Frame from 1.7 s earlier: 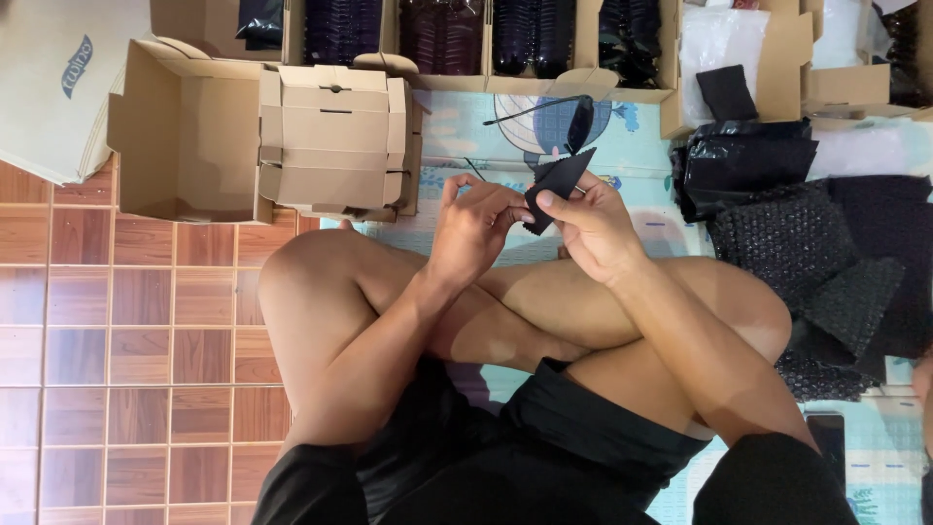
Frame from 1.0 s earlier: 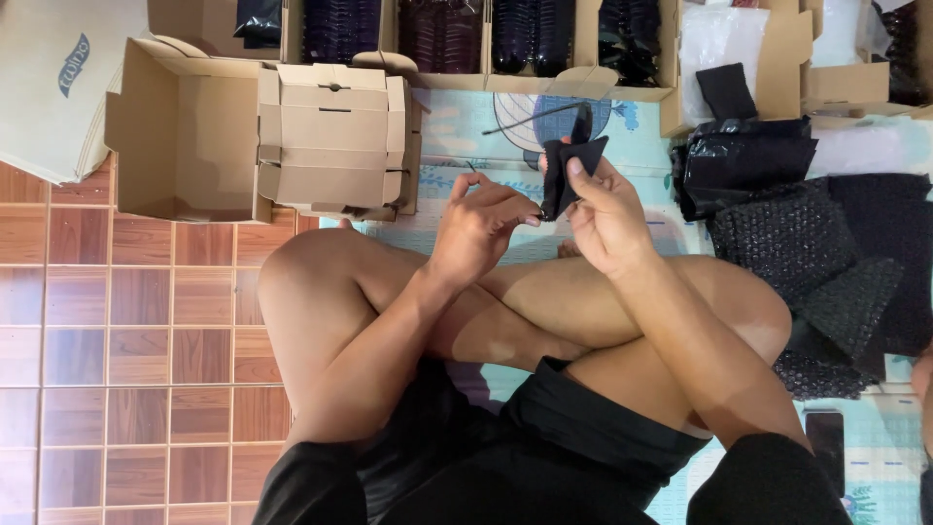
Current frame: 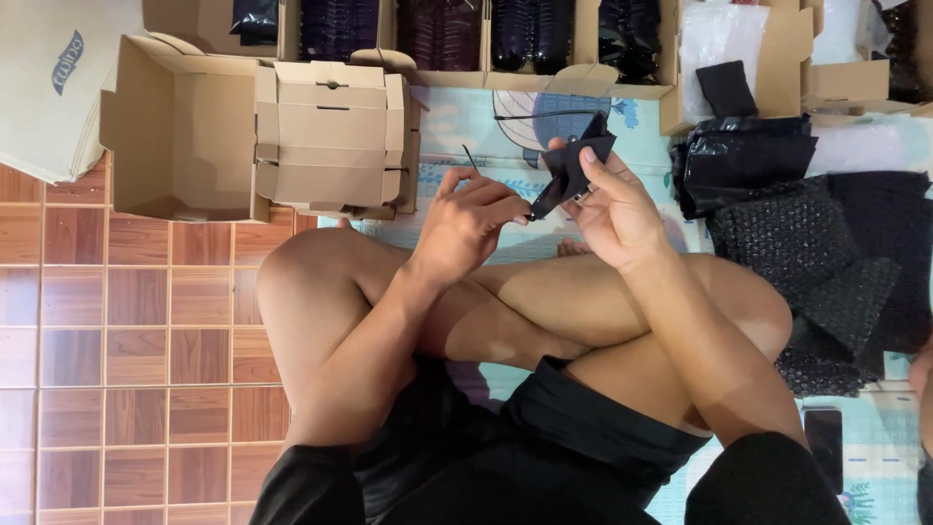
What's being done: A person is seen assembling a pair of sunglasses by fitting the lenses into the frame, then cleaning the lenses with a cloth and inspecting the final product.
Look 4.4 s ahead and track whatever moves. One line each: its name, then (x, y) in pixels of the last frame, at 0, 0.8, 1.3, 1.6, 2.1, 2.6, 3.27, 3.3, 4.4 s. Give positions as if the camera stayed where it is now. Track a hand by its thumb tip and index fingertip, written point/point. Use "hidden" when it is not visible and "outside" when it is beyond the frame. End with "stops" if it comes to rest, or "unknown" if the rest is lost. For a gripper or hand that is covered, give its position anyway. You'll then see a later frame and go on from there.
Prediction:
dark sunglasses: (573, 168) (578, 185) (574, 183) (574, 184) (563, 177) (546, 174) (490, 192) (492, 193) (521, 222)
black cleaning cloth: (573, 166) (601, 153) (592, 153) (592, 153) (589, 154) (556, 179) (607, 155) (604, 155) (554, 198)
left hand: (516, 198)/(519, 221) (518, 209)/(524, 230) (514, 209)/(523, 232) (515, 211)/(524, 229) (498, 184)/(518, 159) (530, 197)/(525, 196) (486, 180)/(488, 192) (487, 180)/(489, 192) (518, 218)/(518, 227)
right hand: (589, 153)/(581, 144) (624, 147)/(615, 145) (603, 163)/(605, 160) (598, 150)/(600, 150) (591, 158)/(602, 154) (562, 179)/(567, 186) (633, 144)/(638, 151) (634, 142)/(638, 150) (559, 175)/(561, 179)

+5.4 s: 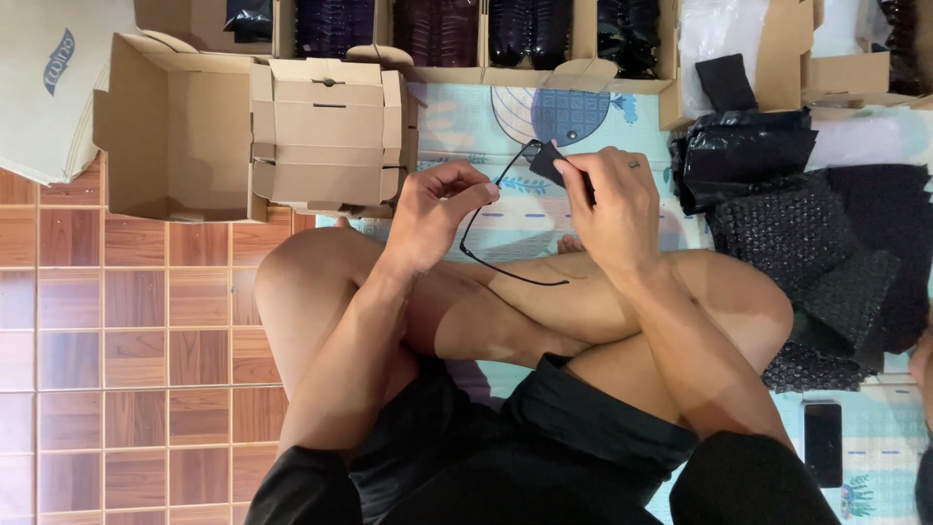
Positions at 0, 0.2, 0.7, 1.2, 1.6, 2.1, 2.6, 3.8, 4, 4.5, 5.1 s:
dark sunglasses: (500, 197) (497, 191) (473, 178) (470, 171) (469, 159) (470, 163) (420, 147) (507, 194) (510, 200) (507, 210) (481, 202)
black cleaning cloth: (555, 166) (552, 165) (571, 160) (607, 147) (607, 138) (480, 216) (509, 220) (545, 166) (553, 168) (549, 180) (545, 197)
left hand: (489, 192)/(494, 196) (484, 189)/(489, 194) (459, 175)/(462, 180) (464, 168)/(467, 176) (460, 159)/(459, 169) (464, 157)/(467, 168) (402, 133)/(412, 149) (505, 191)/(502, 202) (508, 197)/(505, 209) (503, 209)/(504, 221) (477, 192)/(478, 201)
right hand: (558, 162)/(566, 161) (563, 162)/(561, 155) (579, 151)/(583, 154) (622, 146)/(623, 146) (636, 138)/(635, 134) (494, 217)/(488, 218) (516, 208)/(507, 205) (562, 165)/(565, 144) (568, 162)/(564, 144) (563, 170)/(548, 153) (542, 203)/(538, 173)

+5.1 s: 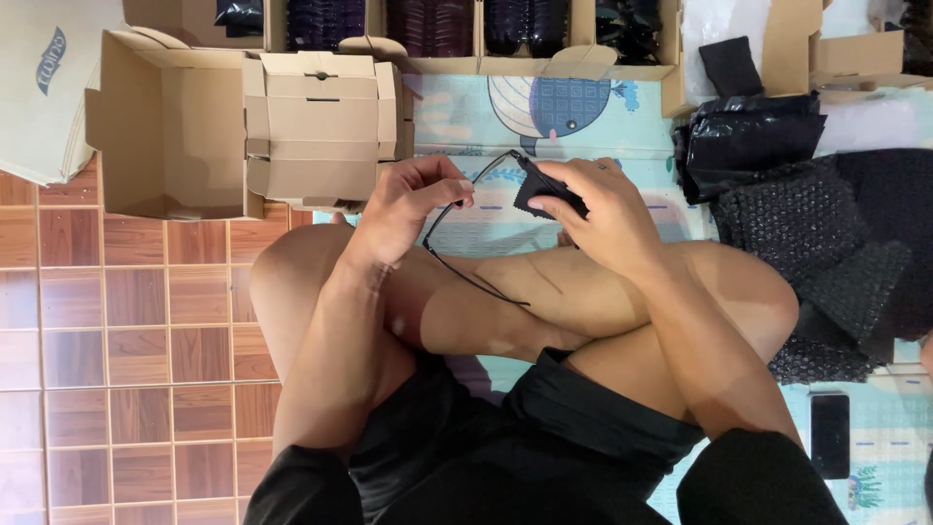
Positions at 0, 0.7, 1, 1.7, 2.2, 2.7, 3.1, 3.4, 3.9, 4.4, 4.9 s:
dark sunglasses: (475, 197) (456, 185) (462, 187) (492, 223) (466, 209) (406, 156) (446, 156) (496, 193) (505, 185) (491, 178) (492, 176)
black cleaning cloth: (541, 191) (548, 196) (556, 196) (553, 226) (557, 244) (582, 185) (569, 192) (539, 201) (550, 214) (564, 206) (565, 166)
left hand: (471, 187)/(472, 197) (453, 168)/(454, 183) (461, 173)/(462, 188) (492, 221)/(486, 231) (468, 201)/(467, 209) (399, 142)/(407, 155) (427, 140)/(436, 157) (490, 177)/(494, 194) (497, 171)/(504, 188) (480, 166)/(491, 177) (480, 165)/(490, 176)
right hand: (538, 197)/(534, 166) (557, 191)/(549, 175) (566, 185)/(558, 146) (555, 205)/(550, 187) (553, 213)/(546, 195) (603, 160)/(591, 151) (567, 175)/(561, 156) (546, 193)/(540, 134) (537, 244)/(534, 163) (563, 190)/(563, 192) (603, 142)/(600, 152)

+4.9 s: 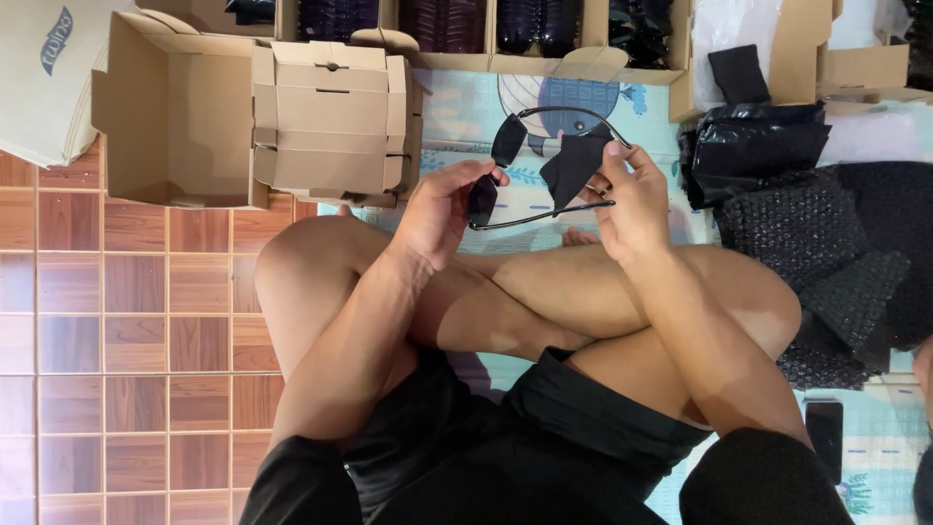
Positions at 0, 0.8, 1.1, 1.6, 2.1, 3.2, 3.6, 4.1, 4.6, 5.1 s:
dark sunglasses: (501, 172) (503, 172) (502, 175) (511, 189) (540, 201) (563, 223) (553, 215) (547, 223) (537, 204) (496, 177)
black cleaning cloth: (573, 166) (554, 211) (557, 194) (508, 163) (555, 183) (572, 186) (569, 173) (569, 193) (579, 185) (570, 202)
left hand: (490, 161)/(499, 172) (491, 159)/(497, 174) (494, 167)/(501, 178) (504, 183)/(514, 192) (528, 200)/(535, 204) (557, 215)/(559, 227) (548, 202)/(553, 212) (545, 210)/(546, 217) (532, 197)/(533, 213) (495, 183)/(490, 185)
right hand: (612, 144)/(608, 153) (565, 191)/(536, 171) (562, 199)/(569, 168) (503, 212)/(504, 162) (543, 184)/(549, 180) (585, 173)/(600, 168) (562, 180)/(577, 166) (551, 199)/(568, 174) (573, 184)/(584, 146) (573, 197)/(586, 181)

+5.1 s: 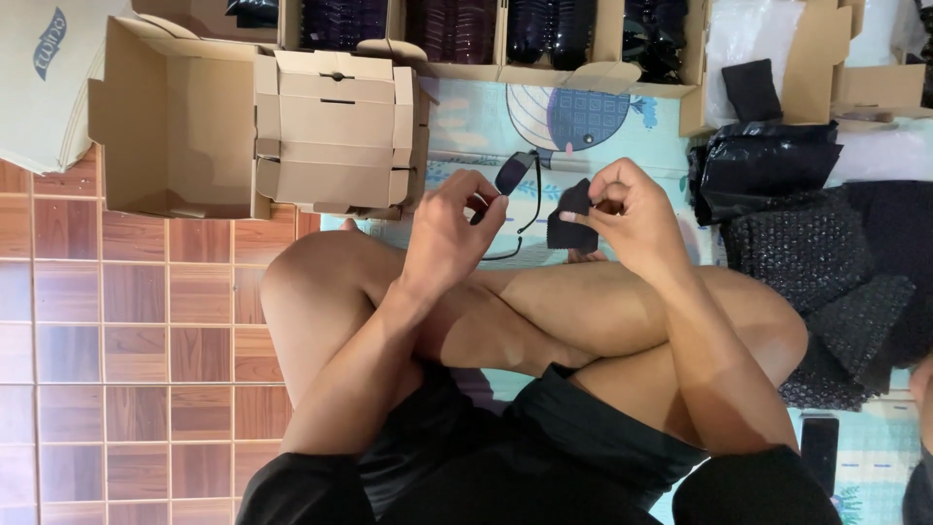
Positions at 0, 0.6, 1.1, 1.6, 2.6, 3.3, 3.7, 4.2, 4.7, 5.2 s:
dark sunglasses: (500, 197) (497, 174) (529, 186) (534, 189) (527, 184) (597, 184) (602, 183) (603, 187) (601, 180) (596, 183)
black cleaning cloth: (573, 219) (562, 188) (563, 188) (560, 189) (555, 189) (614, 158) (620, 154) (627, 164) (625, 148) (625, 154)
left hand: (498, 203)/(494, 204) (497, 177)/(496, 186) (532, 195)/(525, 210) (532, 196)/(527, 209) (527, 195)/(521, 210) (553, 226)/(549, 193) (549, 207)/(544, 214) (566, 225)/(542, 223) (559, 216)/(545, 221) (552, 216)/(536, 226)
right hand: (576, 214)/(590, 198) (574, 181)/(574, 172) (570, 189)/(565, 182) (586, 174)/(565, 192) (571, 203)/(566, 187) (622, 157)/(621, 153) (637, 163)/(637, 157) (632, 160)/(636, 153) (654, 150)/(647, 146) (635, 158)/(636, 147)

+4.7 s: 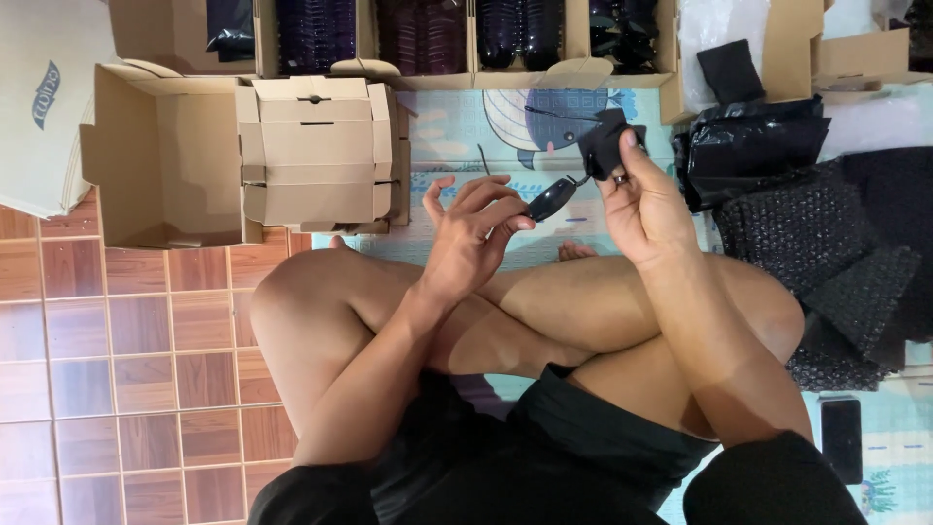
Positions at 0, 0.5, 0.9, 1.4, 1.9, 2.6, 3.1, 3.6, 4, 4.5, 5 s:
dark sunglasses: (580, 178) (575, 181) (562, 157) (558, 149) (557, 148) (559, 144) (550, 147) (559, 156) (553, 149) (560, 162) (539, 140)
black cleaning cloth: (605, 144) (605, 150) (544, 184) (539, 187) (559, 185) (569, 179) (555, 199) (562, 186) (553, 188) (565, 192) (555, 184)
left hand: (538, 216)/(527, 222) (531, 217)/(518, 227) (519, 204)/(508, 221) (521, 200)/(518, 219) (515, 195)/(510, 212) (517, 193)/(513, 208) (522, 199)/(516, 213) (498, 180)/(495, 199) (496, 180)/(491, 215) (497, 183)/(499, 202) (511, 189)/(502, 209)
right hand: (633, 144)/(627, 141) (615, 154)/(615, 143) (539, 206)/(552, 183) (569, 176)/(551, 166) (662, 145)/(552, 145) (664, 143)/(559, 139) (650, 150)/(549, 155) (673, 143)/(576, 153) (648, 152)/(550, 158) (665, 140)/(579, 145) (572, 211)/(575, 127)

